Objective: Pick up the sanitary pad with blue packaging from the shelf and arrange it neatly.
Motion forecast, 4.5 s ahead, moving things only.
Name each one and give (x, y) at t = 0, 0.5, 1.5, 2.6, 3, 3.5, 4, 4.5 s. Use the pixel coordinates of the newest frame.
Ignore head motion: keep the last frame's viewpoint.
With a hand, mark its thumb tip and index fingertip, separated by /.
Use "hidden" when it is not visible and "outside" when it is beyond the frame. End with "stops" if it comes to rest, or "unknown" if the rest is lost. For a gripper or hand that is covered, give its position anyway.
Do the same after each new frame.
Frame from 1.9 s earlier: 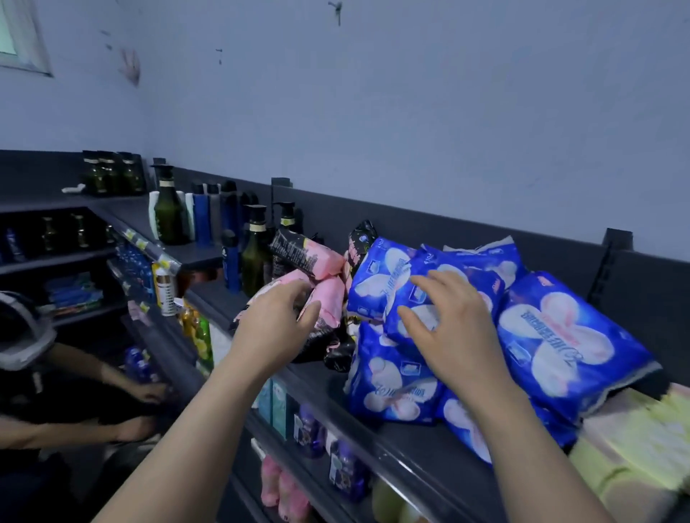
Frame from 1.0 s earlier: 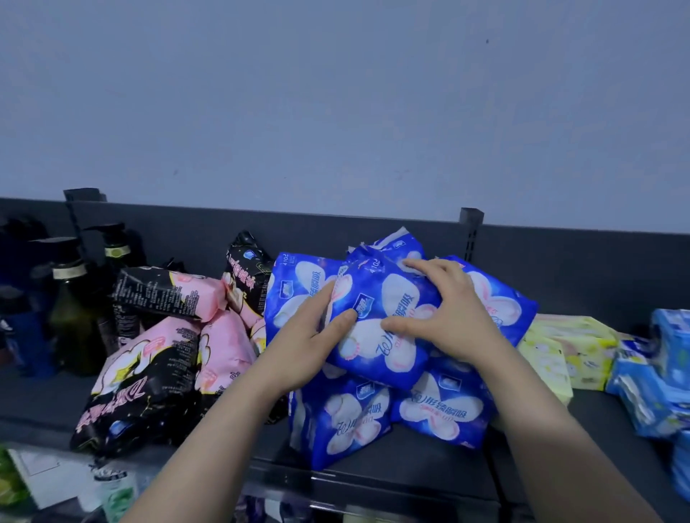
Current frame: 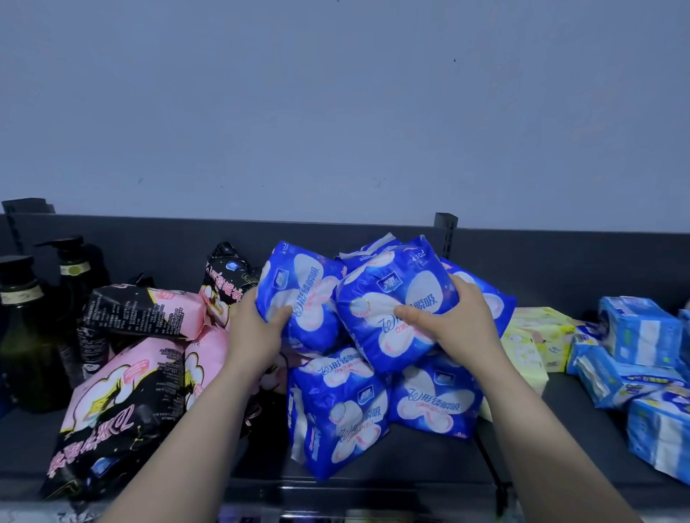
blue sanitary pad pack: (396, 305) (480, 314) hidden outside outside outside outside outside
blue sanitary pad pack: (301, 297) (337, 291) outside outside outside outside outside outside
left hand: (290, 307)/(276, 295) (314, 292)/(295, 261) outside outside outside outside outside outside
right hand: (393, 307)/(427, 277) (472, 322)/(513, 296) unknown

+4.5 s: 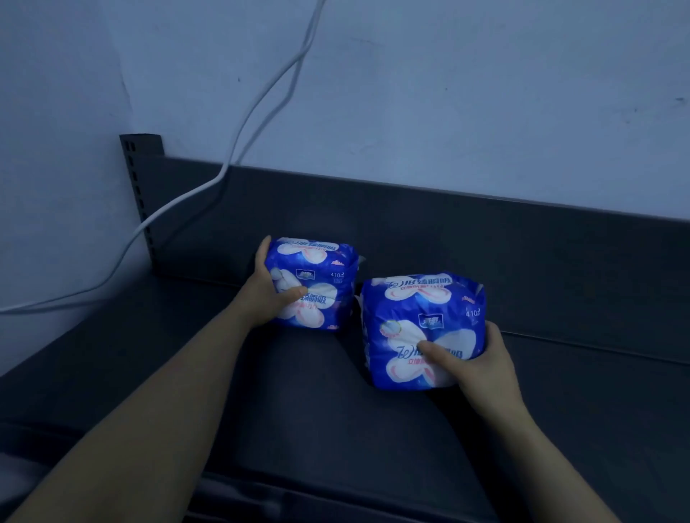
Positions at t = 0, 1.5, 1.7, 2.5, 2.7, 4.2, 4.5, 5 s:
blue sanitary pad pack: (423, 331) (301, 321) stops
blue sanitary pad pack: (310, 284) (317, 257) stops
left hand: (303, 295)/(268, 240) (244, 282)/(252, 285) (252, 297)/(234, 274) outside outside unknown
right hand: (420, 350)/(456, 319) (309, 320)/(328, 301) (332, 332)/(346, 305) outside/(357, 501) outside unknown

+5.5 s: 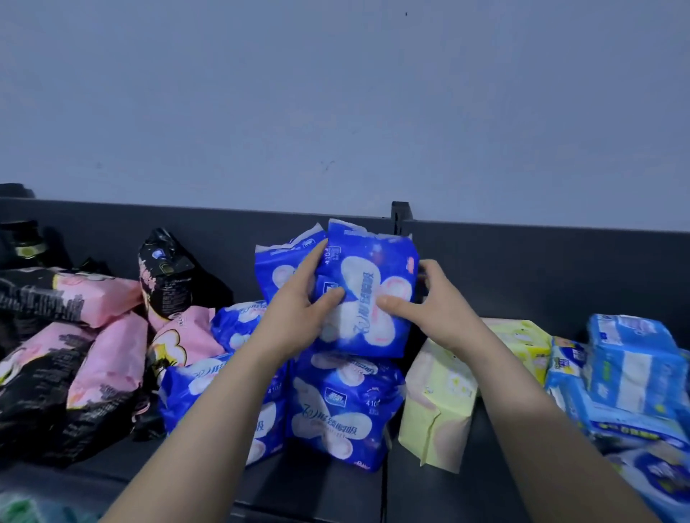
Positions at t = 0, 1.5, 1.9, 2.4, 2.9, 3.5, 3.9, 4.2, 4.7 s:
blue sanitary pad pack: (367, 291) (416, 301) (543, 346) outside hidden hidden hidden hidden hidden
blue sanitary pad pack: (287, 270) (303, 270) (394, 292) outside hidden hidden outside outside outside
left hand: (341, 289)/(328, 240) (303, 271)/(272, 237) (397, 294)/(362, 254) outside unknown
right hand: (376, 301)/(402, 272) (411, 300)/(462, 266) (534, 346)/(624, 316) unknown

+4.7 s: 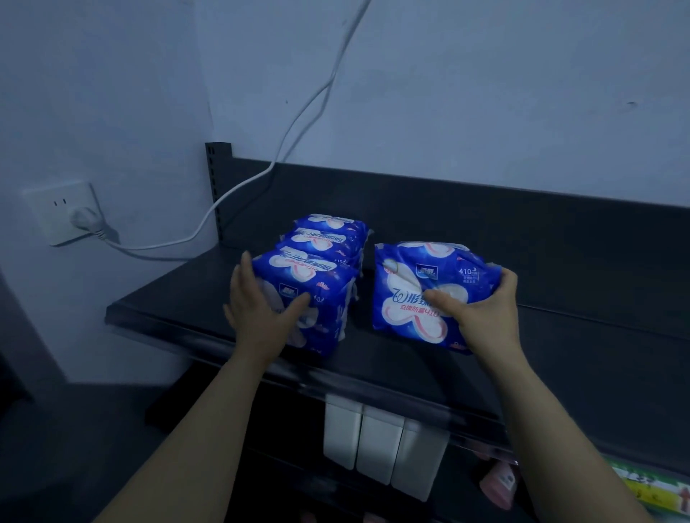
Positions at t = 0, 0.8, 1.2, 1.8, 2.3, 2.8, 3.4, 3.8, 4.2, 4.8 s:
blue sanitary pad pack: (434, 294) (416, 273) (406, 266) (406, 265) (409, 275) stops
left hand: (310, 296)/(247, 254) (357, 267)/(334, 238) (354, 266)/(333, 240) (352, 254)/(336, 236) (373, 335)/(357, 311) (305, 517)/(284, 474) unknown
right hand: (427, 292)/(478, 265) (412, 273)/(448, 252) (409, 278)/(439, 251) (421, 272)/(444, 246) (424, 346)/(430, 316) (375, 516)/(376, 445) unknown

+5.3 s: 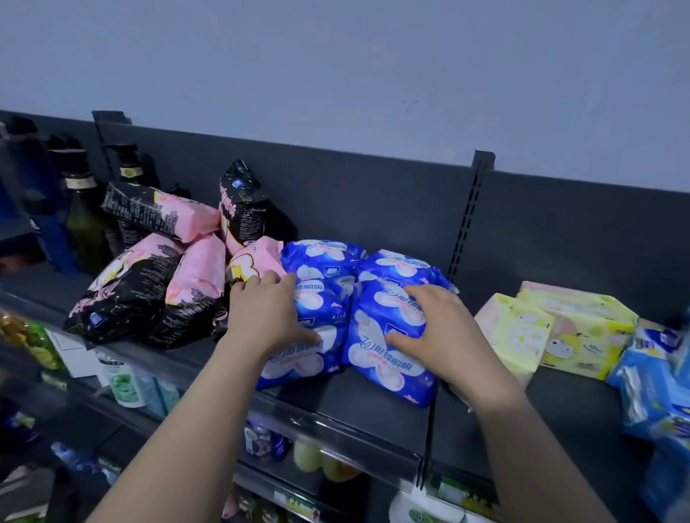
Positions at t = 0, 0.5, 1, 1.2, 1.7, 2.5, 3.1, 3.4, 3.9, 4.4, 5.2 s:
blue sanitary pad pack: (302, 329) (271, 305) (271, 302) (321, 334) outside hidden hidden hidden hidden hidden hidden
blue sanitary pad pack: (394, 343) (391, 342) (402, 360) (465, 420) outside hidden hidden hidden hidden hidden hidden
left hand: (324, 338)/(295, 274) (285, 304)/(248, 253) (287, 308)/(265, 245) (340, 344)/(323, 268) outside/(632, 459) unknown
right hand: (385, 334)/(404, 283) (365, 338)/(382, 279) (383, 342)/(416, 286) (445, 397)/(498, 331) outside unknown

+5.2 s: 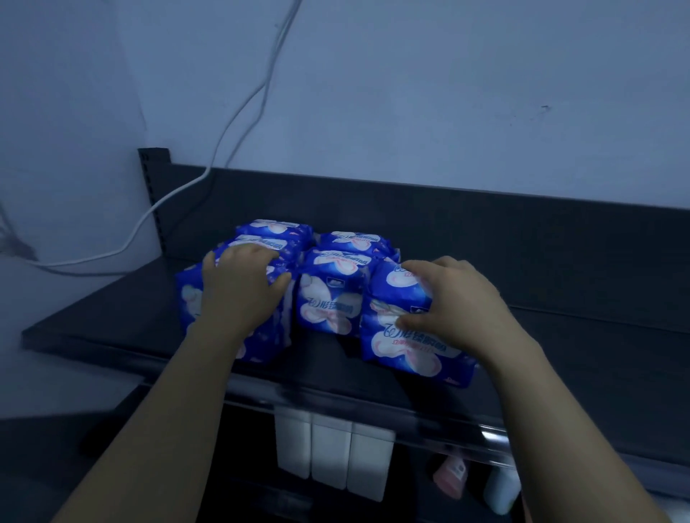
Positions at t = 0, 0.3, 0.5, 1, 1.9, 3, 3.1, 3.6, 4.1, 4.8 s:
blue sanitary pad pack: (415, 324) (394, 338) (350, 331) (341, 327) (326, 329) hidden hidden hidden hidden hidden
left hand: (284, 273)/(272, 254) (273, 282)/(264, 272) (270, 282)/(262, 273) (267, 285)/(260, 274) (272, 323)/(259, 306) unknown
right hand: (396, 318)/(397, 261) (374, 336)/(372, 274) (332, 330)/(335, 270) (319, 330)/(324, 273) (338, 347)/(350, 300) unknown

